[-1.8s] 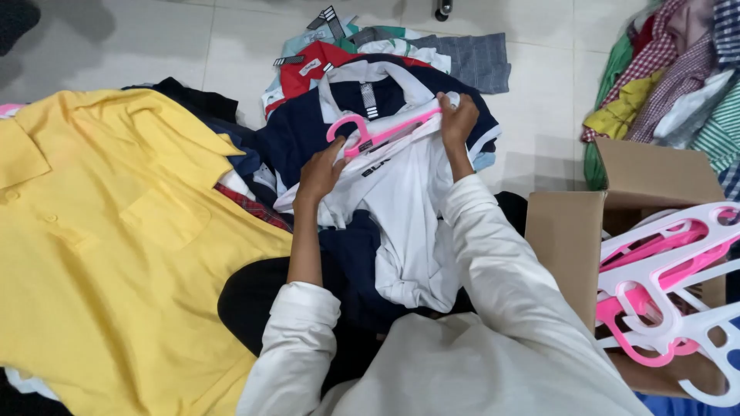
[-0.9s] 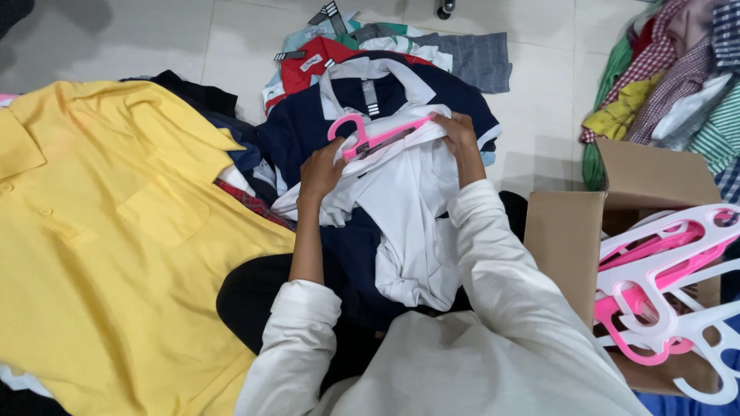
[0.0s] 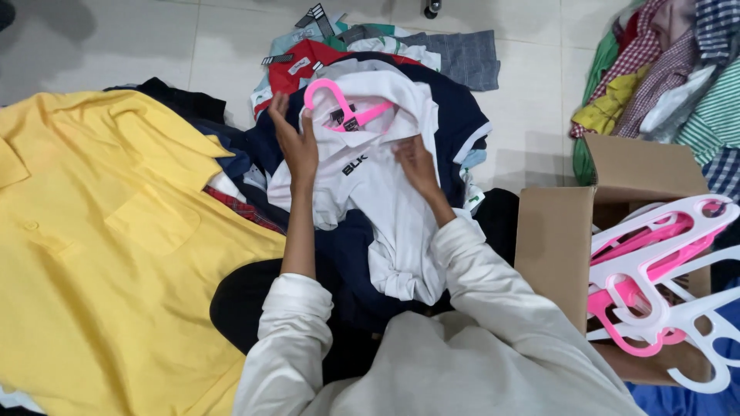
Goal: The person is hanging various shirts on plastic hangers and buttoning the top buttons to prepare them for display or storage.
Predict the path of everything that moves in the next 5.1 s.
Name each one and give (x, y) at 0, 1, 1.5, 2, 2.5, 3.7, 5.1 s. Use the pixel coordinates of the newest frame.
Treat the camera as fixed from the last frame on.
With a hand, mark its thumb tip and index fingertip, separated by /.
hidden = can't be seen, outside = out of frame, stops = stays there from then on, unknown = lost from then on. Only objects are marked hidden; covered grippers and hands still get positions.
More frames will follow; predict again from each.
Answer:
white BLK polo shirt: (382, 187) (382, 189) (386, 207) (375, 206) (378, 198) (377, 199) (375, 205)
pink plastic hanger: (350, 118) (350, 118) (361, 151) (355, 145) (360, 126) (346, 133) (346, 133)
left hand: (307, 111)/(281, 92) (365, 165)/(357, 149) (338, 162)/(335, 153) (291, 192)/(289, 187) (287, 193)/(290, 188) (345, 172)/(335, 151) (366, 174)/(368, 160)
right hand: (394, 147)/(403, 133) (373, 235)/(377, 231) (367, 220)/(380, 231) (346, 144)/(354, 134) (353, 121)/(352, 103) (357, 167)/(372, 149) (378, 171)/(381, 173)

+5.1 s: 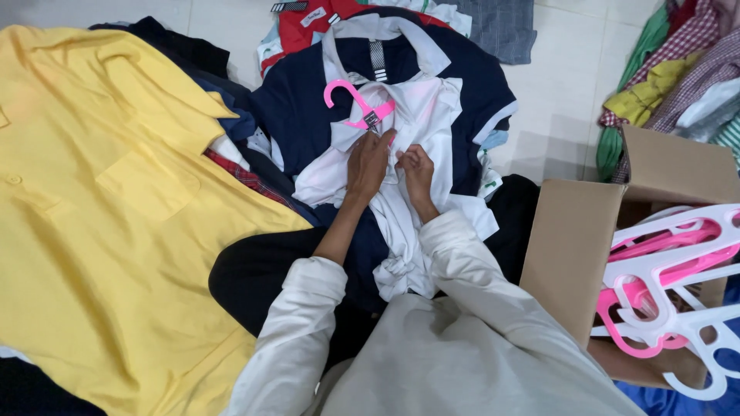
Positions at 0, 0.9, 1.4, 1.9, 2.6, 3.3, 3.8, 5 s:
left hand: (387, 153)/(390, 138) (353, 145)/(359, 138) (368, 139)/(366, 142) (372, 137)/(367, 134) (384, 126)/(377, 125) (388, 125)/(382, 122) (356, 127)/(352, 115) (324, 132)/(327, 114)
right hand: (398, 151)/(402, 153) (398, 151)/(405, 143) (410, 123)/(410, 124) (397, 136)/(393, 126) (391, 129)/(388, 123) (394, 129)/(389, 123) (404, 123)/(402, 115) (382, 103)/(377, 97)

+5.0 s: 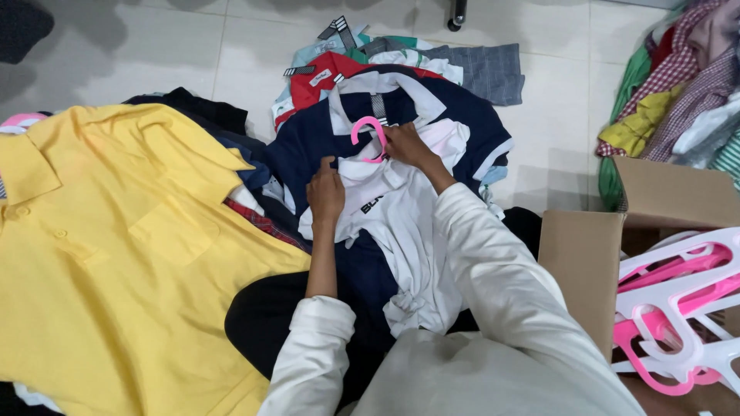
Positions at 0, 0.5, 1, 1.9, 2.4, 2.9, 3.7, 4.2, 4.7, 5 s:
pink plastic hanger: (384, 150) (386, 148) (383, 150) (379, 151) (379, 151) (379, 151) (379, 151) (375, 149) (367, 140) (368, 138)
left hand: (334, 177)/(335, 160) (348, 183)/(352, 176) (355, 180)/(345, 157) (382, 159)/(377, 159) (388, 165)/(387, 162) (386, 169)/(389, 166) (385, 168)/(385, 165) (335, 186)/(333, 177) (345, 170)/(339, 161) (340, 167)/(336, 163)
right hand: (387, 146)/(382, 142) (415, 122)/(404, 120) (426, 140)/(428, 125) (396, 158)/(400, 150) (397, 172)/(398, 165) (396, 171)/(391, 166) (389, 169)/(400, 162) (386, 146)/(377, 137) (421, 113)/(417, 107) (444, 106)/(441, 105)

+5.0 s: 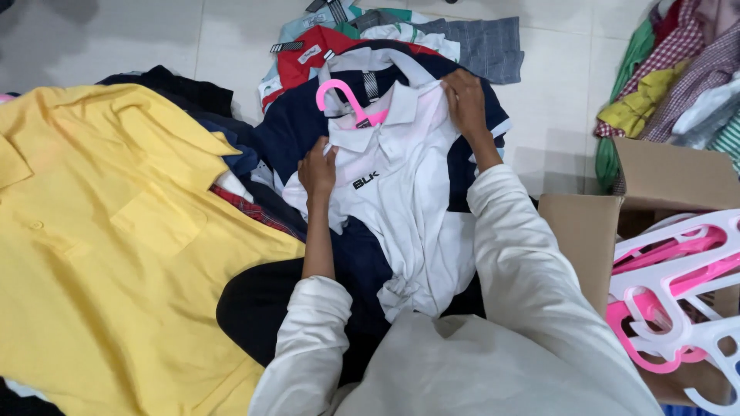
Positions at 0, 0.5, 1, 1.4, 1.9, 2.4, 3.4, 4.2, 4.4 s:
white BLK polo shirt: (399, 194) (399, 202) (387, 208) (346, 233) (176, 287) (84, 260) (92, 251) (101, 316) (102, 317)
pink plastic hanger: (363, 118) (384, 118) (388, 118) (312, 155) (1, 245) outside outside hidden hidden
left hand: (334, 149)/(329, 144) (341, 145)/(342, 134) (273, 192)/(258, 191) (186, 273)/(178, 247) outside outside (140, 320)/(79, 333) outside outside
right hand: (444, 85)/(440, 84) (427, 118)/(426, 107) (444, 112)/(437, 79) (375, 121)/(381, 85) (102, 165)/(58, 124) outside (206, 296)/(195, 263) outside (199, 368)/(175, 349)

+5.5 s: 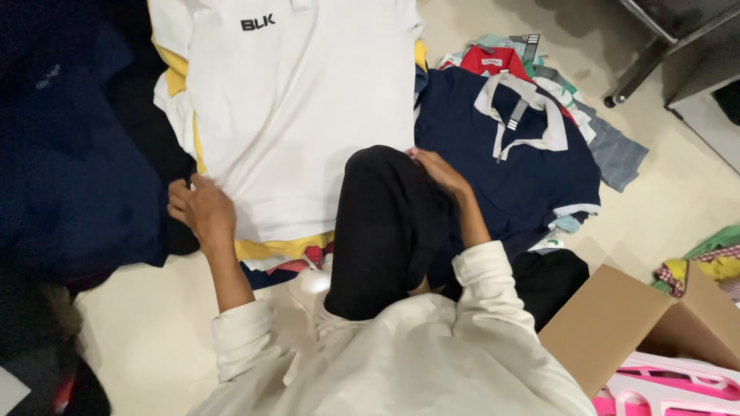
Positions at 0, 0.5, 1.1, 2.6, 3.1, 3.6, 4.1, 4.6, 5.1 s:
white BLK polo shirt: (301, 98) (280, 92) (297, 79) stops
white plastic hanger: hidden (669, 390) (669, 390) (720, 366) (566, 196) (523, 161) (564, 131) (557, 147) (550, 149)
navy zip polo with gray collar: (503, 179) (503, 179) (503, 179) (503, 179) (503, 179) (503, 179) (466, 183) (458, 197) (470, 189)
left hand: (216, 190)/(200, 180) (305, 129)/(298, 114) (597, 264)/(616, 250) outside (612, 186)/(594, 181) (530, 185)/(516, 171) (473, 218)/(461, 204) (457, 237)/(448, 235) (478, 143)/(483, 116)
right hand: (407, 148)/(401, 153) (390, 140)/(375, 138) (651, 296)/(666, 288) outside (636, 283)/(640, 272) (545, 193)/(544, 186) (595, 135)/(595, 135) (575, 135)/(587, 135) (567, 135)/(579, 135)

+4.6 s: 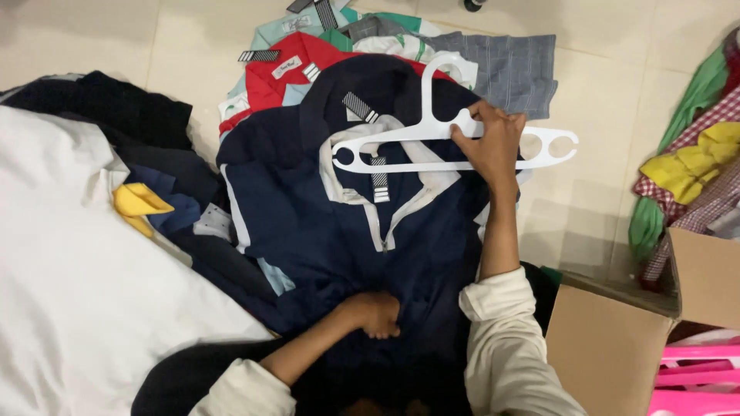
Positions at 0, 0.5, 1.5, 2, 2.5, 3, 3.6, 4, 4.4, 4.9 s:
white plastic hanger: (445, 139) (437, 146) (367, 163) (335, 151) (332, 145) (333, 146) (340, 162) (358, 128) stops
navy zip polo with gray collar: (370, 266) (370, 270) (351, 259) (360, 258) (364, 260) (366, 260) (371, 251) (376, 238) stops
left hand: (393, 334)/(381, 337) (345, 206)/(327, 171) (354, 194)/(359, 166) (292, 169)/(281, 170) (282, 172)/(274, 179) (281, 176)/(273, 182) (287, 182)/(274, 181) (296, 174)/(283, 149) (396, 238)/(380, 225) (396, 252)/(391, 264)
right hand: (453, 129)/(469, 118) (444, 135)/(458, 127) (359, 162)/(371, 149) (415, 132)/(423, 122) (420, 155)/(422, 157) (409, 153)/(415, 137) (464, 125)/(473, 124) (422, 153)/(432, 133) (389, 204)/(399, 204) (390, 198)/(388, 198)

